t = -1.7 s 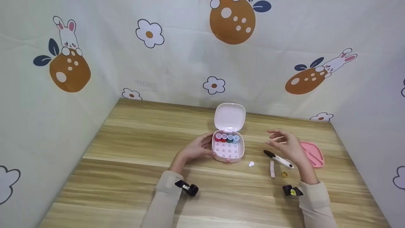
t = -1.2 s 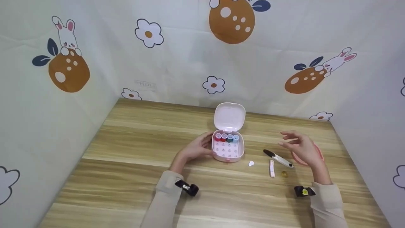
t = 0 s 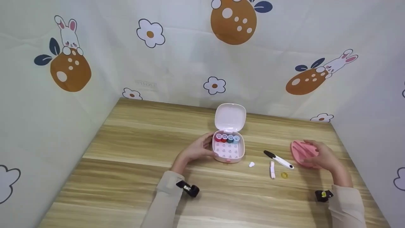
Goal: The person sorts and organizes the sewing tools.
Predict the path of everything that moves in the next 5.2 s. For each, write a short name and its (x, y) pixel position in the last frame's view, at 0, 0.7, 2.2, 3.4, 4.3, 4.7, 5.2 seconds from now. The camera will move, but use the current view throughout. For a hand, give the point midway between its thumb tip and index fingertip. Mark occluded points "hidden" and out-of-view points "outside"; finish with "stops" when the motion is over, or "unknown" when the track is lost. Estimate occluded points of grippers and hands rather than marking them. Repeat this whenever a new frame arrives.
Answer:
pink divider tray: (306, 154) (307, 154) (306, 154) (306, 153) (302, 152) (299, 151) (294, 150)
right hand: (301, 153) (308, 156) (309, 155) (307, 156) (304, 155) (301, 154) (295, 153)

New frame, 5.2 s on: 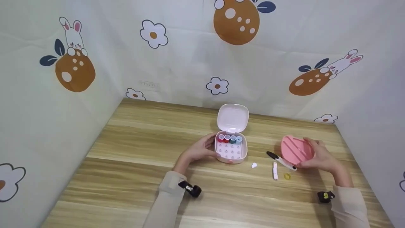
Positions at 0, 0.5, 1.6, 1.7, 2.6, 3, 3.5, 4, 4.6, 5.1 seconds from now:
pink divider tray: (297, 151) (291, 151) (275, 150) (273, 150) (261, 148) (254, 147) (248, 145) (240, 144) (233, 144) (231, 144)
right hand: (298, 154) (292, 155) (276, 153) (274, 153) (262, 150) (256, 149) (249, 147) (241, 147) (236, 146) (234, 145)

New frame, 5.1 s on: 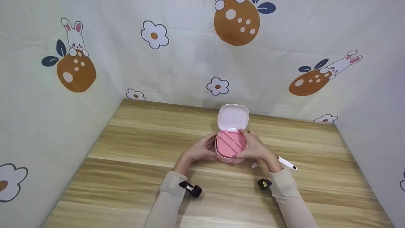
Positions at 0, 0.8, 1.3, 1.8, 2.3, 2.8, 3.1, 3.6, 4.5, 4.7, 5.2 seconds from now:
right hand: (234, 145) (233, 146) (233, 146) (235, 146) (239, 147) (242, 149) (245, 151) (252, 154) (267, 162) (269, 164) (272, 167)

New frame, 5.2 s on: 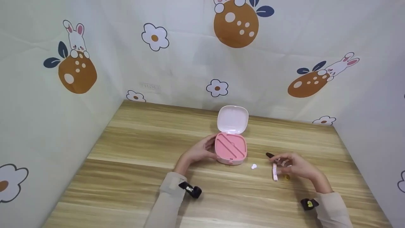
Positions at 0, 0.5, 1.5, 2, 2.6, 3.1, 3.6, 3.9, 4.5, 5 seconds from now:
small pale pink seam ripper: (275, 172) (275, 172) (273, 173) (270, 171) (269, 167) (266, 162) (263, 159) (261, 156) (257, 153) (253, 151)
right hand: (271, 168) (270, 170) (271, 175) (269, 173) (268, 169) (265, 164) (263, 162) (261, 160) (257, 157) (253, 154)

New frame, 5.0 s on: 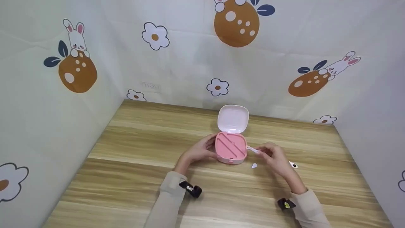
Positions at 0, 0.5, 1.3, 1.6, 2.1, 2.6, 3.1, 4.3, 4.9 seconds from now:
small pale pink seam ripper: (254, 150) (250, 148) (243, 145) (241, 145) (237, 144) (232, 145) (229, 145) (226, 148) (226, 148)
right hand: (254, 153) (250, 151) (243, 149) (242, 148) (237, 148) (233, 149) (228, 149) (226, 152) (225, 152)

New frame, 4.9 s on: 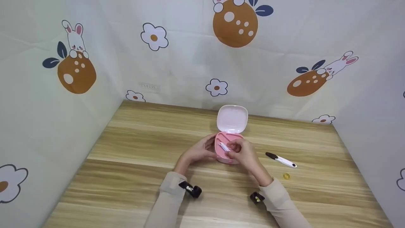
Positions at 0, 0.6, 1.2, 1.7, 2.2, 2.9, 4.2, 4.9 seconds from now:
right hand: (225, 152) (227, 150) (230, 149) (237, 150) (246, 152) (259, 157) (281, 169) (286, 177)

